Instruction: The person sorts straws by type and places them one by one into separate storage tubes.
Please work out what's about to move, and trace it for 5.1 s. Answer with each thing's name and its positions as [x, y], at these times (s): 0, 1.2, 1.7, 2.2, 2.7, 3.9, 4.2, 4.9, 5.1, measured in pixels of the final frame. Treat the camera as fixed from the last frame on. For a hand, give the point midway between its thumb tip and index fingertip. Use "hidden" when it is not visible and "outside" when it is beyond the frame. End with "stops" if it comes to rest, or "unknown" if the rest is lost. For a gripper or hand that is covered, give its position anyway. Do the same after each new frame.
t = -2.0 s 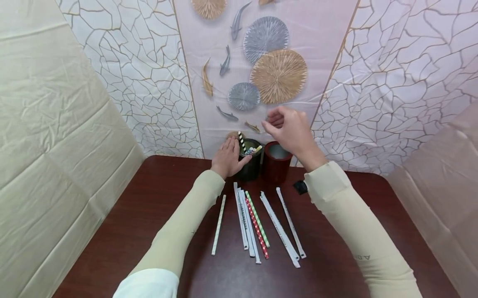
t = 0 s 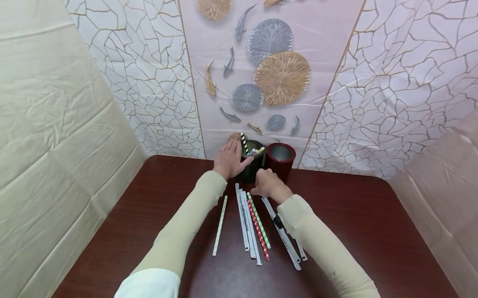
green and white striped straw: [258, 219] [259, 220] [262, 221] [268, 221] [274, 211] [273, 142] [269, 128] [267, 123] [262, 133]
right hand: [259, 192] [254, 193] [257, 192] [262, 193] [266, 183] [279, 117] [280, 106] [279, 113] [275, 121]

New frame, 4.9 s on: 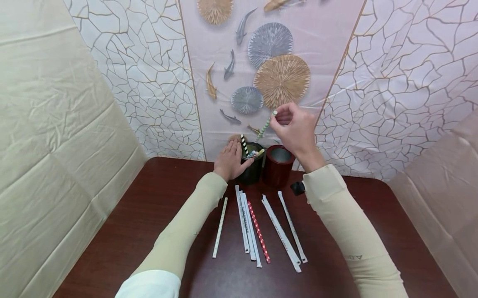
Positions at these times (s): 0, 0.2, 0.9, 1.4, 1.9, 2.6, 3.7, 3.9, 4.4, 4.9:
green and white striped straw: [267, 125] [262, 135] [256, 154] [256, 154] [256, 154] hidden hidden hidden hidden hidden
red straw with white dots: [258, 231] [258, 231] [258, 231] [258, 231] [258, 231] [258, 231] [259, 232] [259, 232] [261, 232] [268, 226]
right hand: [279, 116] [275, 123] [272, 127] [276, 139] [274, 159] [265, 190] [257, 211] [258, 211] [259, 211] [266, 204]

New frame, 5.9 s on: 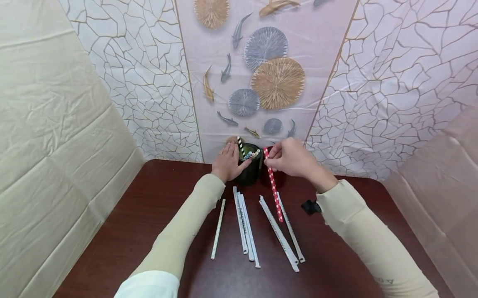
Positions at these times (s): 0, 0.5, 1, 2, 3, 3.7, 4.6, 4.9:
red straw with white dots: [273, 186] [270, 153] [266, 124] [253, 137] [246, 153] stops
right hand: [273, 163] [276, 131] [276, 109] [262, 129] [261, 140] [251, 172] [234, 207] [231, 207]

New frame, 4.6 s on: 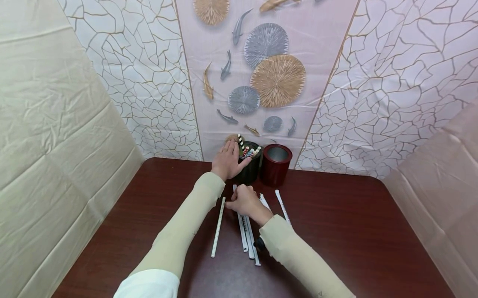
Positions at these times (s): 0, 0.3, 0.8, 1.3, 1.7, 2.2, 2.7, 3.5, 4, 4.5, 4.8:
pale yellow patterned straw: [218, 227] [218, 227] [219, 227] [226, 229] [237, 233] [255, 223] [268, 192] [273, 130] [264, 113] [252, 129] [246, 147]
right hand: [234, 205] [231, 205] [230, 201] [232, 207] [243, 209] [261, 199] [276, 170] [288, 119] [277, 105] [264, 118] [258, 125]

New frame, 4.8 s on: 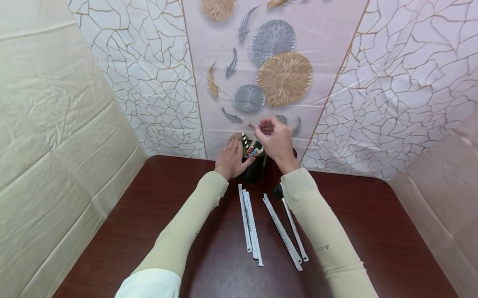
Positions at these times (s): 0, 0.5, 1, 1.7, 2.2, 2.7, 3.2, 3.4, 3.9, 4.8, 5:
right hand: [263, 125] [275, 122] [297, 128] [291, 149] stops

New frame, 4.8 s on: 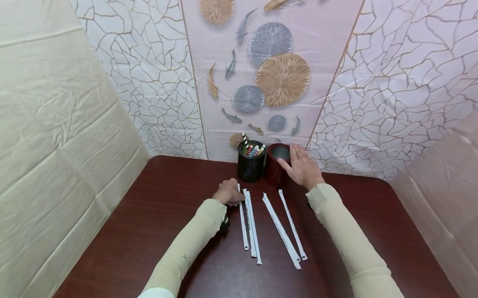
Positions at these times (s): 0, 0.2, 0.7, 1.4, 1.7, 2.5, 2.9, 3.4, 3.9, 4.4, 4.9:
white paper-wrapped straw: [242, 217] [241, 217] [237, 210] [230, 186] [233, 166] [258, 125] [266, 127] [273, 140] [287, 155] stops
left hand: [245, 197] [245, 197] [243, 192] [237, 168] [239, 147] [258, 115] [266, 121] [273, 132] [273, 131] [252, 141] [248, 165]

